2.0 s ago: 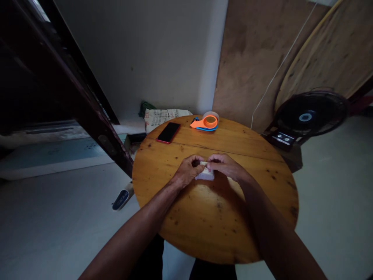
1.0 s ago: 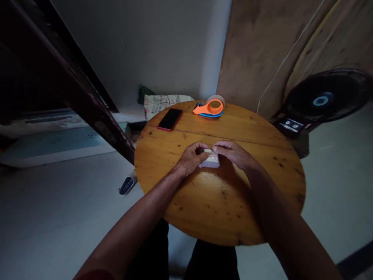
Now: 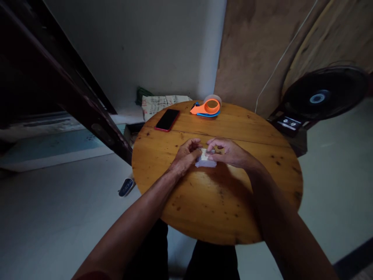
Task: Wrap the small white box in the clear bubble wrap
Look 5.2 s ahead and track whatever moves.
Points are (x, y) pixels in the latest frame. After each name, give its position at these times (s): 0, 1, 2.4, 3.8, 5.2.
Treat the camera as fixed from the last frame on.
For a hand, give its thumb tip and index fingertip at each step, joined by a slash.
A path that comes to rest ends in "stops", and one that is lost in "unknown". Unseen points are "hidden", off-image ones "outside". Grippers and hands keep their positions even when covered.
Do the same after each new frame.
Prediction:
small white box: (206, 157) (206, 158) (209, 169) (208, 161) (208, 161)
clear bubble wrap sheet: (206, 159) (206, 159) (214, 157) (214, 154) (210, 152)
left hand: (203, 152)/(201, 142) (204, 152)/(202, 142) (213, 157)/(208, 142) (205, 151)/(205, 141) (186, 142)/(182, 137)
right hand: (209, 156)/(209, 154) (211, 149)/(207, 153) (230, 129)/(228, 131) (221, 136)/(220, 138) (229, 134)/(229, 137)

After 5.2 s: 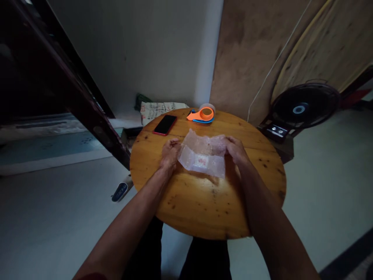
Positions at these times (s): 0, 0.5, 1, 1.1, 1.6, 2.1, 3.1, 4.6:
clear bubble wrap sheet: (203, 154) (205, 155) (206, 155) (204, 158) (201, 160) (199, 167) stops
left hand: (182, 145)/(178, 141) (191, 156)/(197, 148) (187, 164)/(191, 164) (188, 184)/(192, 185) (198, 183)/(205, 184) (203, 191)/(205, 194) (206, 194)/(204, 191) (208, 198)/(210, 180)

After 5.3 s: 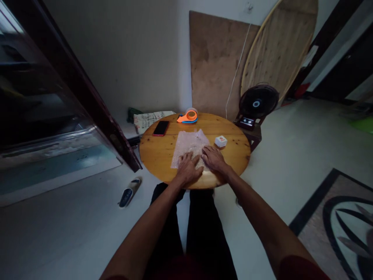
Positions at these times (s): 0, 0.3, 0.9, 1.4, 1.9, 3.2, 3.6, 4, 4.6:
small white box: (220, 142) (220, 142) (220, 142) (220, 142) (220, 142) (221, 141) (207, 141) (197, 138) (195, 143)
left hand: (202, 167)/(201, 156) (193, 161)/(192, 155) (191, 165)/(189, 160) (191, 165)/(189, 159) (191, 165)/(187, 158) (211, 159)/(207, 149) (210, 158)/(206, 148) (210, 159)/(207, 145) (195, 158)/(191, 142)
right hand: (203, 155)/(203, 151) (203, 155)/(203, 151) (204, 154)/(202, 150) (204, 153)/(206, 149) (207, 152)/(208, 151) (218, 143)/(223, 136) (205, 141)/(204, 139) (196, 137)/(195, 137) (196, 147)/(192, 140)

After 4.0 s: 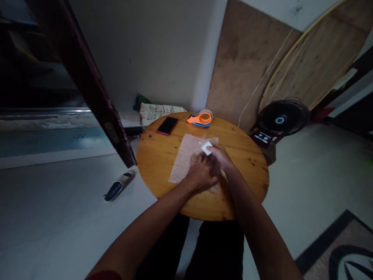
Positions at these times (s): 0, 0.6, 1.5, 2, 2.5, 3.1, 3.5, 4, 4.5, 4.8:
small white box: (207, 149) (205, 155) (200, 160) stops
clear bubble wrap sheet: (195, 162) (195, 162) (195, 162) (195, 162) (195, 162) (195, 162) (197, 162) (199, 159) (200, 155) (200, 155)
left hand: (219, 179)/(217, 160) (201, 174)/(199, 153) (195, 172)/(195, 151) (196, 173)/(197, 152) (196, 173)/(197, 152) (196, 171)/(197, 151) (185, 186)/(188, 178) (190, 176)/(192, 178) (194, 152)/(194, 152) (196, 153)/(194, 152)
right hand: (206, 148)/(205, 147) (204, 160)/(201, 150) (203, 166)/(201, 156) (202, 167)/(201, 157) (202, 167)/(200, 158) (202, 167)/(200, 157) (203, 165)/(200, 153) (207, 157)/(205, 152) (206, 159)/(206, 156) (207, 157)/(208, 158)

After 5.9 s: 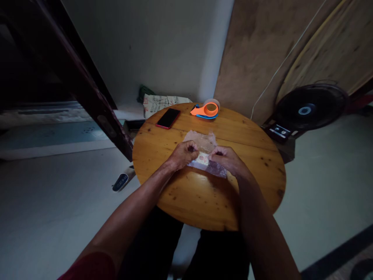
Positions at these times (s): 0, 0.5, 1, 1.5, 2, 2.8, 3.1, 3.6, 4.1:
left hand: (200, 154)/(197, 153) (199, 154)/(197, 152) (200, 154)/(197, 152) (200, 154)/(197, 152) (186, 153)/(188, 151) (185, 156)/(176, 151) (184, 155)/(181, 155) (194, 154)/(189, 154) (192, 155)/(192, 154)
right hand: (209, 157)/(211, 159) (209, 156)/(211, 158) (209, 156)/(205, 150) (204, 156)/(202, 157) stops

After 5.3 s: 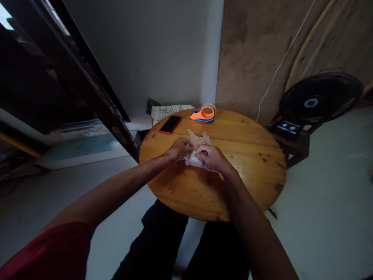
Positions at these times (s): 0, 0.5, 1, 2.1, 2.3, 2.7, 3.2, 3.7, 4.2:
clear bubble wrap sheet: (198, 152) (199, 153) (203, 153) (206, 151) stops
left hand: (193, 150)/(193, 148) (199, 148)/(198, 150) (200, 157)/(196, 157) (199, 157)/(201, 149) (199, 158)/(200, 154) (200, 157)/(203, 155) (200, 157)/(204, 152) (201, 158)/(204, 156) (201, 158)/(202, 158)
right hand: (198, 155)/(196, 157) (199, 155)/(196, 153) (203, 153)/(200, 148) (201, 138)/(202, 141) (204, 137)/(204, 141) (203, 136)/(205, 140) (212, 156)/(213, 156) (215, 161)/(216, 164) (215, 162)/(217, 165)

